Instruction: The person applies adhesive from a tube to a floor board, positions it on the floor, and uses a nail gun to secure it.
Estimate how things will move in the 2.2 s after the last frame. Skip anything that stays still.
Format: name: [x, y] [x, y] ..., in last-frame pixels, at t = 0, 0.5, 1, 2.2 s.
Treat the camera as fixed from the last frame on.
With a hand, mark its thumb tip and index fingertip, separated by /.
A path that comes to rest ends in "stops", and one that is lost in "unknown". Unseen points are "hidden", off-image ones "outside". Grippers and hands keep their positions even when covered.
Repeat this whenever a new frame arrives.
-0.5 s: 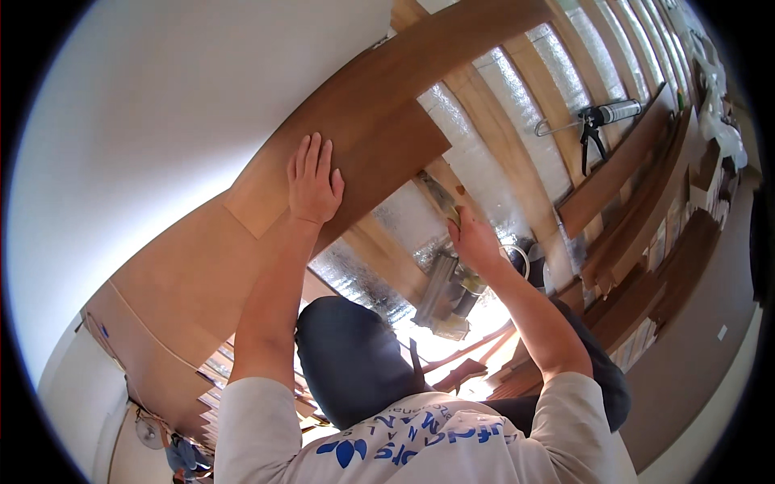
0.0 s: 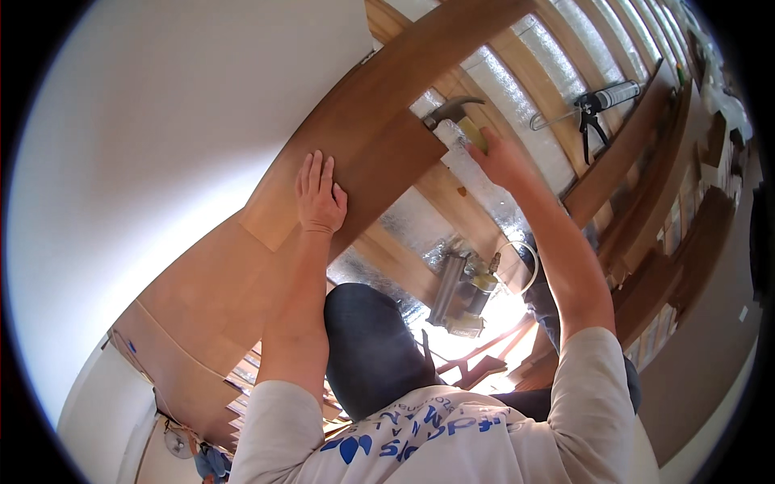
claw hammer with yellow handle: [466, 125] [500, 134] [488, 130] [475, 146]
right hand: [477, 144]/[490, 134] [504, 241]/[495, 228] [508, 157]/[513, 142] [460, 318]/[460, 310]

